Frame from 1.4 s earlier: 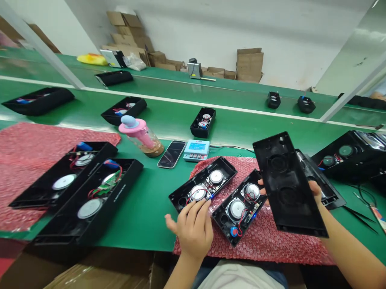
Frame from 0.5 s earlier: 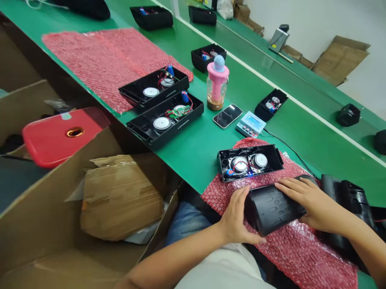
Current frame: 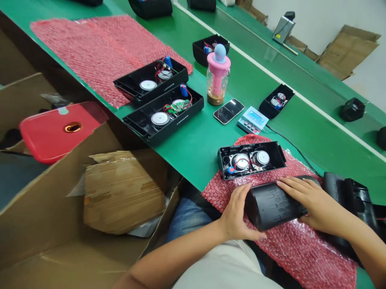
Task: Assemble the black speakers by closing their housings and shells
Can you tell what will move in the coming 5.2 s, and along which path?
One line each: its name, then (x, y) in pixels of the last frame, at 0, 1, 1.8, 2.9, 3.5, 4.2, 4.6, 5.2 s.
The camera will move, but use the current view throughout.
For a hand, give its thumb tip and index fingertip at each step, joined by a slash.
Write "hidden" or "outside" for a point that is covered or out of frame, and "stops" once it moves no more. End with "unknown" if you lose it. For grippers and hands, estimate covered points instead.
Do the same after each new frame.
black speaker housing with drivers: (252, 160) (252, 160) (252, 160) (252, 160) (242, 173) (244, 174) (243, 173) (246, 171)
black curved speaker cover: (359, 207) (359, 207) (359, 207) (327, 179) (239, 160) (239, 162) (239, 160) (244, 159)
left hand: (266, 241)/(250, 187) (266, 234)/(252, 185) (268, 240)/(253, 187) (236, 186)/(217, 157) (236, 190)/(217, 149) (236, 191)/(217, 148) (236, 189)/(217, 148) (244, 176)/(238, 148)
right hand: (306, 210)/(277, 182) (309, 207)/(280, 181) (307, 208)/(277, 182) (321, 187)/(333, 156) (254, 175)/(237, 142) (254, 173)/(241, 146) (254, 171)/(240, 145) (256, 161)/(248, 142)

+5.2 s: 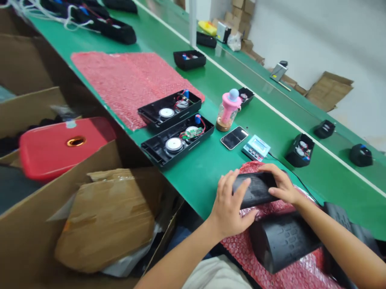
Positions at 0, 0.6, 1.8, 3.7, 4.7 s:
black curved speaker cover: (286, 239) (286, 239) (286, 239) (286, 239) (288, 228)
black curved speaker cover: (255, 189) (268, 182) (270, 175) (268, 183) (268, 182)
black speaker housing with drivers: (300, 150) (300, 150) (319, 155) hidden outside
left hand: (254, 207)/(250, 179) (261, 194)/(264, 163) (258, 182)/(255, 159) (264, 177)/(254, 161) (253, 179)/(257, 161)
right hand: (266, 192)/(257, 171) (310, 161)/(312, 155) (295, 150)/(297, 149) unknown

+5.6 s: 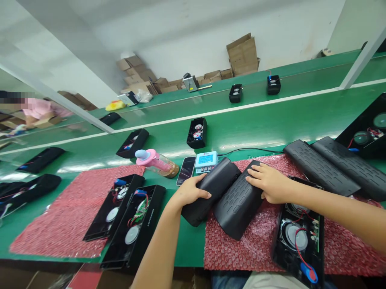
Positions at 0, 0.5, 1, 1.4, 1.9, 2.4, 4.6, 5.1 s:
black curved speaker cover: (241, 201) (239, 200) (237, 203) (238, 203) (238, 203) (235, 202) (245, 187) (253, 195)
right hand: (262, 194)/(246, 179) (258, 201)/(242, 180) (252, 207)/(242, 181) (252, 206)/(240, 186) (252, 208)/(234, 186) (253, 209)/(233, 188) (247, 206)/(233, 186) (261, 210)/(229, 194)

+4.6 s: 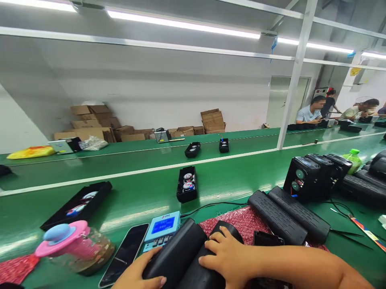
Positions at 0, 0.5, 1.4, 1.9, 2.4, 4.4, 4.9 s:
black curved speaker cover: (212, 258) (221, 268) (258, 146) (248, 164) (266, 168) stops
black curved speaker cover: hidden hidden (150, 176) (158, 179) (169, 189) (187, 191) (187, 191)
black speaker housing with drivers: (188, 183) (188, 183) (188, 183) (188, 183) (188, 183) (216, 210) (212, 276)
black speaker housing with drivers: (77, 206) (77, 206) (77, 206) (77, 206) (77, 206) (119, 245) outside
right hand: outside/(200, 263) outside/(194, 281) (255, 167)/(258, 148) (247, 163)/(252, 161) (232, 174)/(231, 167) (206, 206)/(216, 203) (192, 286)/(208, 265)

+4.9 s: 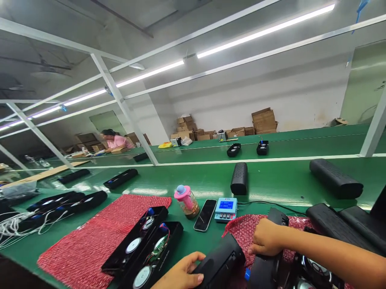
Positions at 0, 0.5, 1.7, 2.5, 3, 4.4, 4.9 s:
black speaker housing with drivers: (214, 230) (220, 266) hidden (214, 278) (216, 272) (208, 281) (208, 281)
right hand: (248, 254)/(260, 247) (250, 255)/(262, 250) (253, 247)/(258, 241) (285, 257)/(265, 249) (291, 269)/(265, 251) stops

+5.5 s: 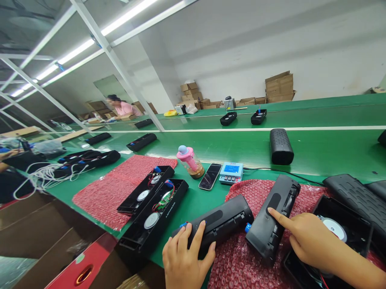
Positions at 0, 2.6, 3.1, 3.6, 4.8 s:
black speaker housing with drivers: (330, 239) (334, 269) outside outside outside
black curved speaker cover: (357, 200) (357, 200) (370, 215) outside outside
black curved speaker cover: (378, 191) (378, 191) (378, 191) hidden (313, 197)
left hand: (205, 240)/(203, 225) outside unknown

